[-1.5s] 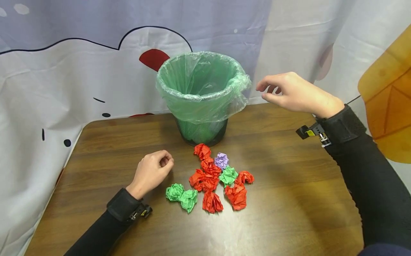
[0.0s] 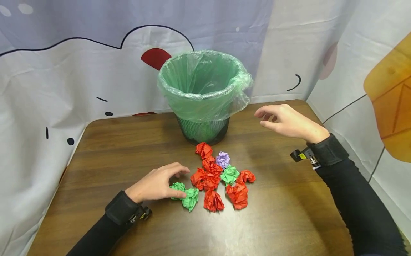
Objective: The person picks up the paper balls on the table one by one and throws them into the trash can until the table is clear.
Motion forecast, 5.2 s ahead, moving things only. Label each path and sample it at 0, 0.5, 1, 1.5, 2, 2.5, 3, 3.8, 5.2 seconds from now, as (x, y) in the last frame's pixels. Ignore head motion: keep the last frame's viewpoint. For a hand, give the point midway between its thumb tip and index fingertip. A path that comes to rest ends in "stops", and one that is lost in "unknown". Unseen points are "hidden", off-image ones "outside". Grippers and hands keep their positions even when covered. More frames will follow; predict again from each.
green crumpled paper ball: (178, 189) (179, 187) (178, 178) (175, 150) (169, 116) (163, 80) (170, 63) (172, 43) hidden
left hand: (187, 182) (186, 189) (184, 178) (181, 149) (173, 113) (169, 77) (176, 58) (180, 40) (165, 81)
right hand: (255, 121) (254, 123) (254, 127) (252, 132) (253, 134) (253, 136) (253, 137) (252, 139) (249, 141)

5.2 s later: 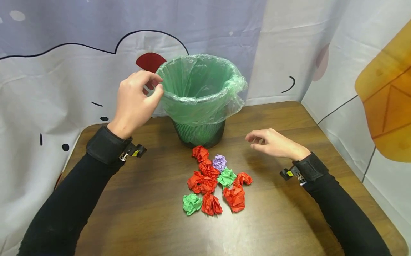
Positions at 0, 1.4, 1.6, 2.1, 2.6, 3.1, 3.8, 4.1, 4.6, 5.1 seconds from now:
small red crumpled paper ball: (243, 179) (243, 179) (243, 179) (243, 179) (241, 177) (242, 174) (247, 165) (249, 150) (247, 125) hidden
left hand: (159, 85) (178, 139) (177, 140) (177, 143) (176, 144) (175, 146) (174, 149) stops
right hand: (245, 143) (241, 152) (239, 158) (236, 173) (238, 177) (240, 175) (245, 164) (247, 151) (246, 127) unknown

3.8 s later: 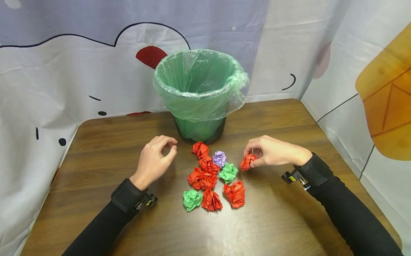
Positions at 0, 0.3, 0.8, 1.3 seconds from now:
small red crumpled paper ball: (248, 162) (251, 147) (250, 122) hidden
right hand: (246, 161) (248, 148) (248, 124) unknown

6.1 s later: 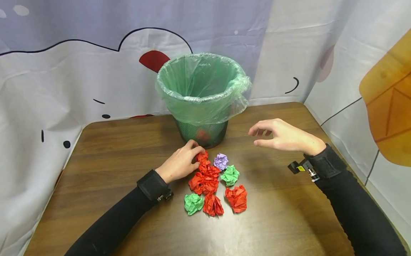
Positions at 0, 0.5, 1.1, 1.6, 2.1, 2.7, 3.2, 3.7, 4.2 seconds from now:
red crumpled paper ball: (202, 156) (202, 156) (193, 149) (186, 134) (181, 111) (178, 71) (184, 61) hidden hidden
left hand: (200, 158) (199, 157) (191, 149) (185, 135) (179, 111) (177, 71) (182, 59) (189, 61) (185, 74)
right hand: (249, 139) (248, 141) (248, 143) (248, 144) (248, 145) (248, 147) (249, 148) stops

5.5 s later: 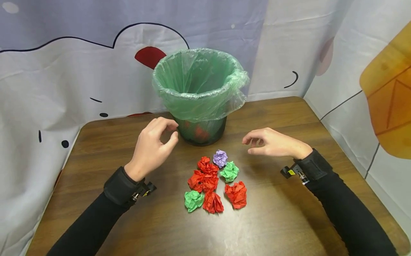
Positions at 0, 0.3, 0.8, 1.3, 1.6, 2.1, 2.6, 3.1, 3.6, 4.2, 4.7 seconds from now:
purple crumpled paper ball: (220, 158) (220, 158) (220, 158) (220, 158) (220, 158) (219, 157) (221, 153) (227, 139) (230, 127) (230, 111) hidden
left hand: (174, 131) (177, 138) (178, 143) (180, 144) (180, 146) (179, 147) (179, 148) (181, 150) (182, 152) (184, 153) unknown
right hand: (243, 148) (238, 149) (229, 150) (221, 154) (217, 156) (214, 157) (216, 151) (223, 138) (226, 127) (227, 111) unknown

